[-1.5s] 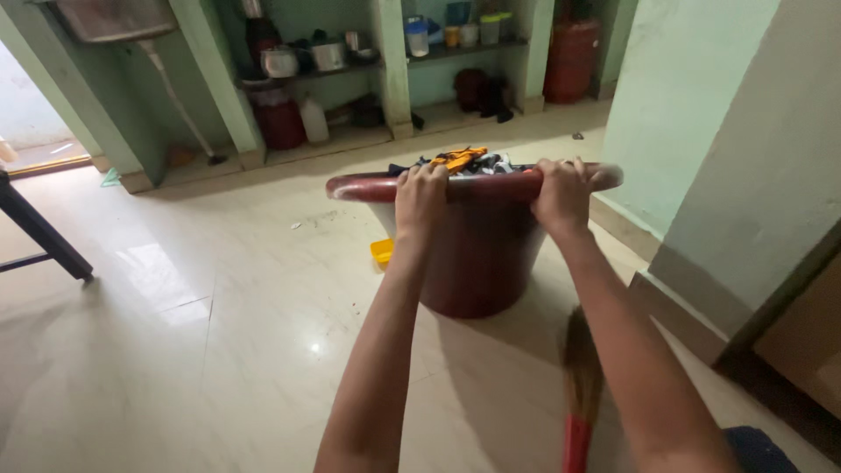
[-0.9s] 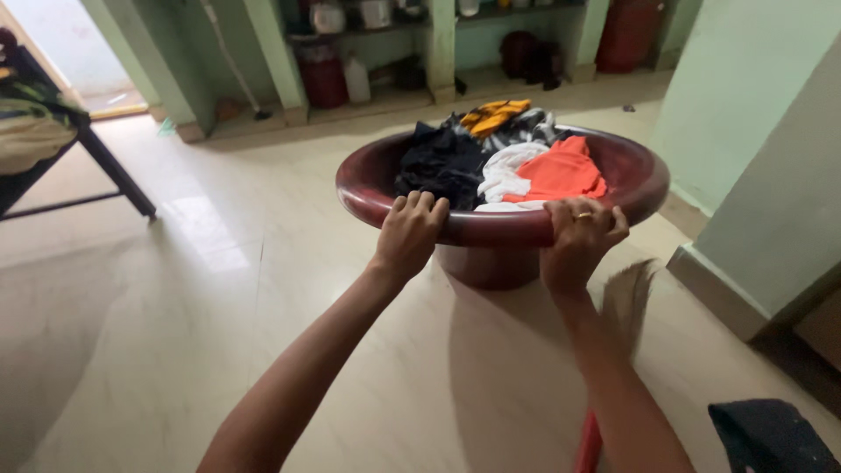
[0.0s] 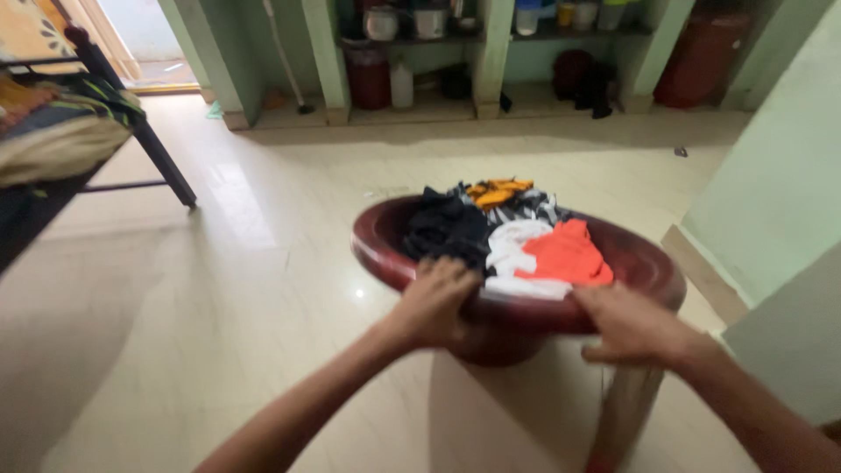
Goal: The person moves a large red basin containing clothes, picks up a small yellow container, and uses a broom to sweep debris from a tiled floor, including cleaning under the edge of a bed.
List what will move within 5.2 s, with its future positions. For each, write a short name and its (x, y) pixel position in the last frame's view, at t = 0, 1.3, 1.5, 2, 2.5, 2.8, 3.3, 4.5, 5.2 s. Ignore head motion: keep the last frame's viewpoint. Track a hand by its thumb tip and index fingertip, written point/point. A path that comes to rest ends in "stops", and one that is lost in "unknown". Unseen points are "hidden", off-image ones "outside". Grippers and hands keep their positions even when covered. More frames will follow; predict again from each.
large red basin of clothes: (515, 269) (527, 303) (530, 330) outside outside outside outside outside outside
left hand: (477, 329)/(473, 291) (428, 400)/(339, 396) (426, 435)/(326, 431) outside outside outside outside outside outside
right hand: (589, 352)/(583, 308) (588, 414)/(644, 432) (588, 445)/(641, 462) outside outside outside outside outside outside

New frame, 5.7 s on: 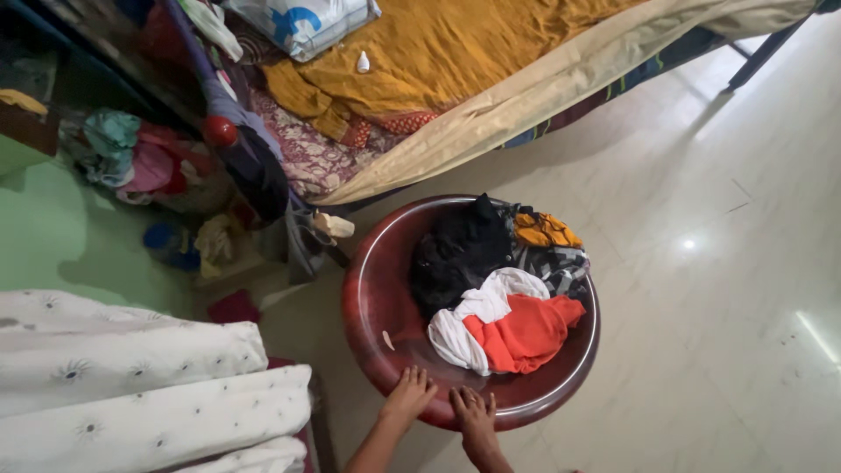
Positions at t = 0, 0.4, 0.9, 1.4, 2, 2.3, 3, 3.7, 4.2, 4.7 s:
large red basin of clothes: (470, 311) (427, 329) (425, 325) (425, 325) (425, 325) (425, 325) hidden hidden hidden hidden
left hand: (423, 396)/(432, 375) (392, 415)/(396, 393) (464, 344)/(454, 300) (592, 349)/(572, 301) (730, 345)/(702, 294) (767, 310)/(751, 261) (784, 229)/(778, 190) outside outside outside
right hand: (467, 418)/(452, 381) (420, 438)/(418, 395) (469, 359)/(494, 308) (578, 355)/(615, 314) (718, 361)/(779, 326) (746, 317)/(817, 293) (761, 228)/(831, 210) (818, 119)/outside outside outside

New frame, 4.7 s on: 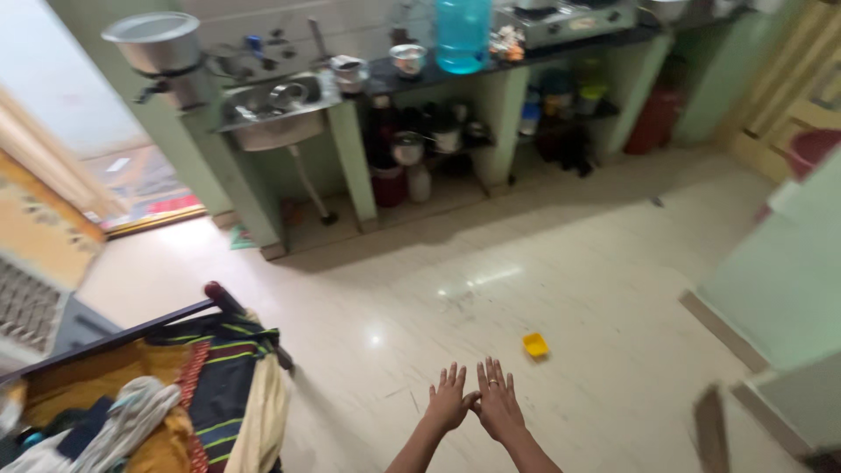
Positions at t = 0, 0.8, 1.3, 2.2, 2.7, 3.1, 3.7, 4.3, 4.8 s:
small yellow container: (535, 346) (535, 346) (535, 346) (535, 346) (535, 346) (535, 346) (553, 360) (536, 400) (553, 403)
left hand: (480, 393)/(462, 365) (566, 429)/(543, 397) (618, 455)/(592, 418) (571, 381)/(561, 359) (536, 398)/(543, 380) (535, 368)/(543, 350) (548, 363)/(549, 361) (528, 400)/(526, 400) (547, 407)/(546, 403)
right hand: (469, 402)/(482, 363) (558, 434)/(583, 397) (611, 456)/(626, 417) (568, 374)/(579, 350) (567, 417)/(571, 386) (559, 430)/(562, 386) (562, 434)/(564, 388) (571, 416)/(571, 413) (595, 452)/(586, 442)

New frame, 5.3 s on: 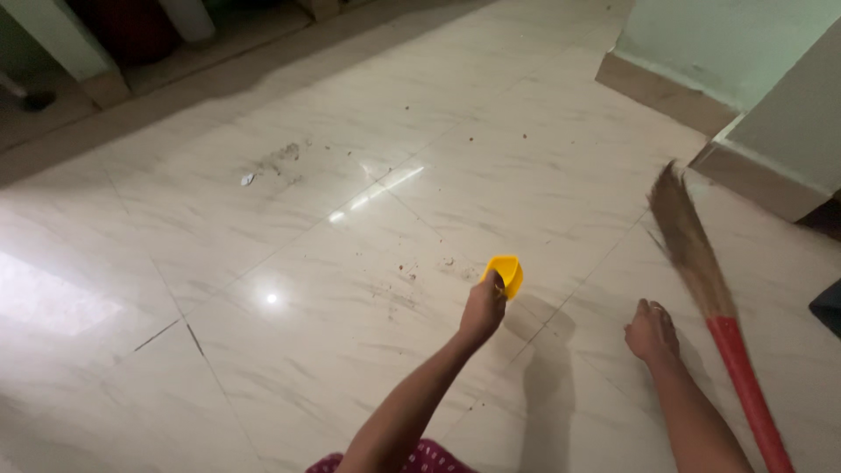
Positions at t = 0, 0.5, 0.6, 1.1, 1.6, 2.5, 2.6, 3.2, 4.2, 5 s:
small yellow container: (505, 276) (544, 284) (548, 287) (548, 283) (576, 285) (528, 267) (503, 264) (383, 281) hidden hidden
grass broom with red handle: (720, 317) (702, 311) (684, 303) (805, 354) (667, 296) (705, 264) (711, 284) (452, 288) stops
left hand: (501, 296)/(499, 287) (507, 315)/(520, 301) (508, 315)/(518, 300) (522, 330)/(524, 298) (559, 333)/(562, 299) (509, 321)/(517, 287) (489, 315)/(500, 283) (409, 292)/(404, 271) unknown
right hand: (631, 327)/(645, 310) (701, 378)/(744, 379) (674, 374)/(709, 359) (768, 407)/(805, 403) (669, 352)/(687, 343) (691, 308)/(708, 313) (694, 326)/(712, 331) (443, 296)/(446, 254) unknown

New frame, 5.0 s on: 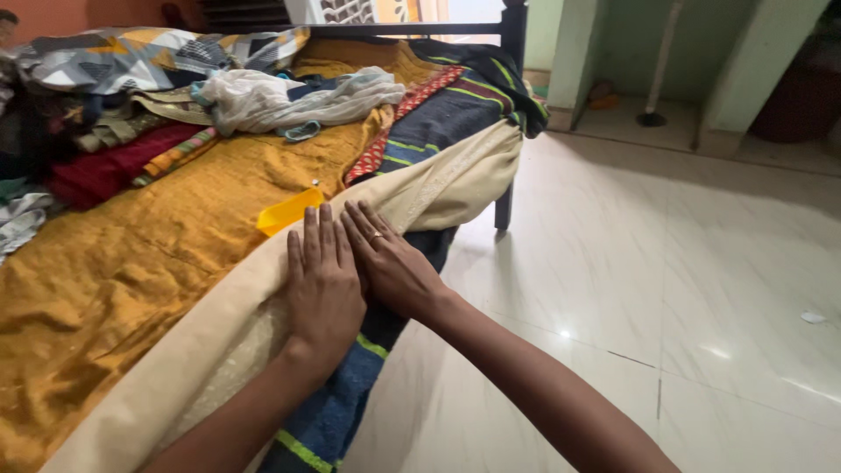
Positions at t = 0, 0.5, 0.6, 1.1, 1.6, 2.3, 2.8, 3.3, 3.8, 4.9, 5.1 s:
left hand: (347, 268)/(329, 219) (334, 294)/(336, 244) (338, 296)/(339, 249) (517, 329)/(538, 289) outside outside outside outside outside outside outside
right hand: (358, 259)/(343, 216) (534, 285)/(546, 229) (591, 290)/(620, 239) outside outside outside outside outside outside outside outside

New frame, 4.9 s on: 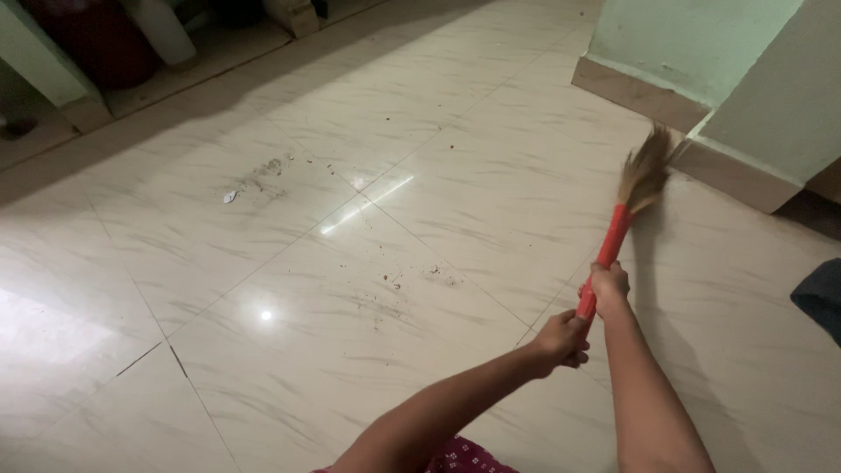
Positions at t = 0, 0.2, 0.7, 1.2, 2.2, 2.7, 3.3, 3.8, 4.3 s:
grass broom with red handle: (622, 208) (565, 202) (623, 199) (574, 169) (621, 160) (585, 153) (599, 161) (597, 160) (575, 166)
left hand: (583, 318)/(589, 323) (586, 330)/(585, 333) (572, 290)/(581, 292) (595, 312)/(589, 291) (578, 296)/(580, 275) (582, 302)/(571, 279) (575, 282)/(582, 286) (582, 280)/(581, 280) (583, 281)/(578, 281)
right hand: (595, 264)/(596, 266) (566, 270)/(567, 265) (583, 259)/(587, 255) (575, 246)/(578, 241) (590, 242)/(594, 239) (574, 242)/(584, 232) (572, 248)/(580, 238) (583, 253)/(599, 229) (582, 266)/(585, 252)

